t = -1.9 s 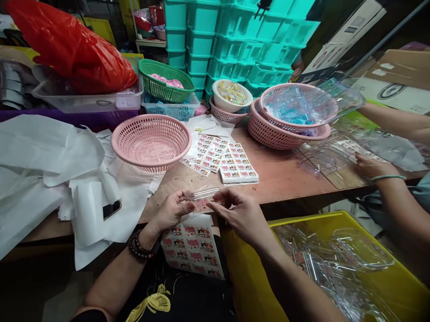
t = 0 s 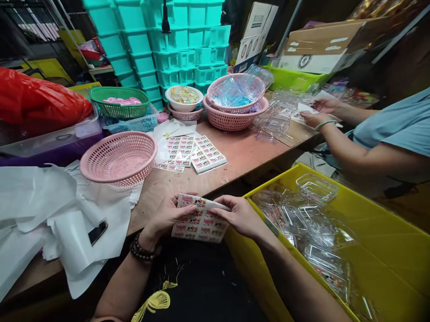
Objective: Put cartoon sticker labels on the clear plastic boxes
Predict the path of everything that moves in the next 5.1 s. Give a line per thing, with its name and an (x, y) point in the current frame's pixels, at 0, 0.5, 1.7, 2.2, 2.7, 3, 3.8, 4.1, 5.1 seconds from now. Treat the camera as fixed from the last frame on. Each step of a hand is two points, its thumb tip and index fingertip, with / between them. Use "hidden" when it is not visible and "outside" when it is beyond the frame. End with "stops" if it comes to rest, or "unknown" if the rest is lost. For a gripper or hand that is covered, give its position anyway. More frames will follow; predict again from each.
cartoon sticker sheet: (200, 219) (203, 235) hidden (171, 219) (157, 237) (147, 248) (145, 248) (146, 248) hidden
clear plastic box: hidden hidden (273, 130) (202, 173) (178, 183) (166, 187) stops
cartoon sticker: hidden hidden hidden hidden (178, 168) (168, 180) (157, 187) (158, 187) (160, 184)
left hand: (197, 207)/(196, 195) (201, 204)/(203, 206) unknown
right hand: (209, 209)/(210, 208) (204, 202)/(207, 204) (283, 126)/(291, 112) (216, 164)/(218, 153) (183, 175)/(178, 168) (174, 174)/(179, 176) (154, 181)/(169, 182) (157, 181)/(170, 183) (164, 183)/(173, 175)

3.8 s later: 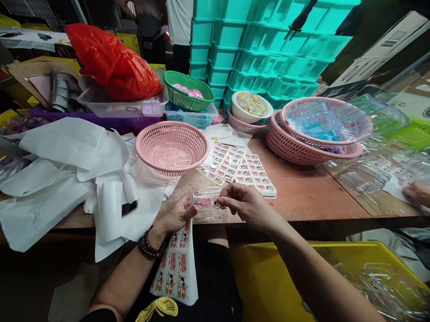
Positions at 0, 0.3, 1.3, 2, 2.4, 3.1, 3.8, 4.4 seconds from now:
cartoon sticker sheet: (176, 264) (177, 263) hidden (194, 244) (199, 224) (213, 267) (225, 237) (225, 234)
clear plastic box: (207, 204) (207, 204) (205, 199) (209, 196) stops
right hand: (212, 197)/(221, 201) (213, 197)/(222, 202) (215, 199)/(221, 190) (209, 200)/(213, 186) (215, 232)/(214, 221) (236, 246)/(229, 245) (222, 192)/(228, 195) (221, 191)/(226, 193)

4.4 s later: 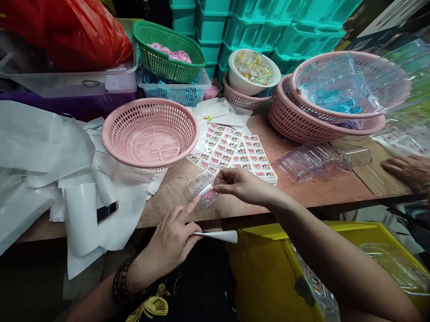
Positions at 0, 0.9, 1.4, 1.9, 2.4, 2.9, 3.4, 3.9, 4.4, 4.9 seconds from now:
cartoon sticker sheet: (216, 236) (221, 240) (219, 258) (248, 282) (233, 275) (240, 281) (222, 259) (222, 260) (217, 259) (210, 235)
clear plastic box: (203, 189) (203, 188) outside hidden hidden hidden hidden hidden hidden hidden
clear plastic box: (294, 165) (294, 165) (294, 165) (294, 165) (294, 165) (294, 165) (301, 161) (311, 165) (224, 183) (208, 189)
left hand: (197, 232)/(199, 235) (202, 233)/(204, 236) (210, 252)/(199, 234) (245, 273)/(234, 265) (232, 253)/(226, 239) (243, 245)/(230, 238) (223, 235)/(216, 233) (220, 235)/(215, 235) (209, 239)/(209, 240) (203, 229)/(208, 228)
right hand: (211, 188)/(217, 190) (217, 191)/(204, 169) outside outside (237, 251)/(234, 246) (260, 234)/(250, 226) (315, 168)/(341, 142) (329, 179)/(340, 153) (247, 184)/(266, 168) (234, 203)/(233, 181)

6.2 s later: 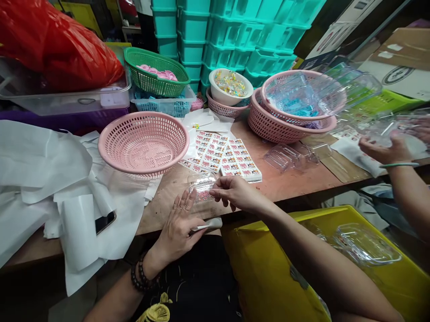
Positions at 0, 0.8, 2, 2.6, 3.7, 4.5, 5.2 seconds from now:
cartoon sticker sheet: (208, 225) (208, 231) (189, 231) (203, 247) (214, 224) (214, 223) (213, 217)
left hand: (204, 226)/(208, 224) (203, 227)/(207, 228) (173, 215)/(172, 223) (198, 236)/(197, 237) (198, 223)/(197, 224) (198, 222)/(196, 225) (206, 221)/(202, 217)
right hand: (201, 191)/(216, 195) (203, 186)/(204, 184) (197, 230)/(201, 217) (212, 233)/(211, 230) (195, 180)/(202, 178) (195, 180)/(200, 180) (199, 174)/(200, 169)

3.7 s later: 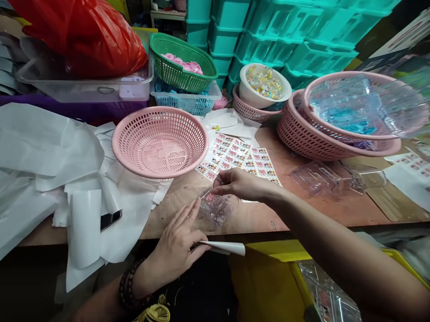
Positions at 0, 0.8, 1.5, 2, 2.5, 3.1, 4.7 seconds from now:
cartoon sticker sheet: (224, 248) (223, 246) (223, 237) (211, 263) (198, 292) (244, 298) hidden
clear plastic box: (217, 207) (217, 206) (219, 210) (213, 203) outside hidden hidden
left hand: (206, 242)/(204, 243) (205, 240)/(203, 243) (214, 241)/(210, 235) (213, 243)/(212, 233) (204, 301)/(194, 273) (237, 299)/(225, 280) unknown
right hand: (209, 194)/(217, 192) (209, 193)/(215, 194) (214, 186)/(215, 179) unknown

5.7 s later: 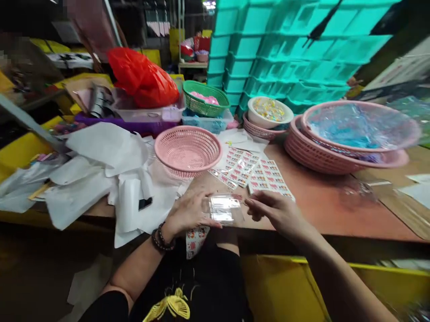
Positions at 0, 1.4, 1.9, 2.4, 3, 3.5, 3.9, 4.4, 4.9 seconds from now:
cartoon sticker sheet: (196, 240) (200, 237) (200, 238) (204, 233) (204, 253) (211, 258) (211, 273) (233, 252) (236, 240)
left hand: (222, 228)/(216, 194) (221, 227)/(224, 201) (221, 226)/(224, 202) (218, 212)/(209, 184) (192, 208)/(192, 211) (214, 252)/(210, 251) (211, 256)/(205, 250) (216, 236)/(217, 239) (218, 232)/(223, 235)
right hand: (246, 201)/(250, 208) (228, 202)/(235, 206) (227, 203)/(235, 206) (237, 215)/(244, 224) (209, 263)/(215, 243) (225, 255)/(226, 256) (237, 252)/(229, 249) (241, 201)/(245, 187) (225, 197)/(225, 183)

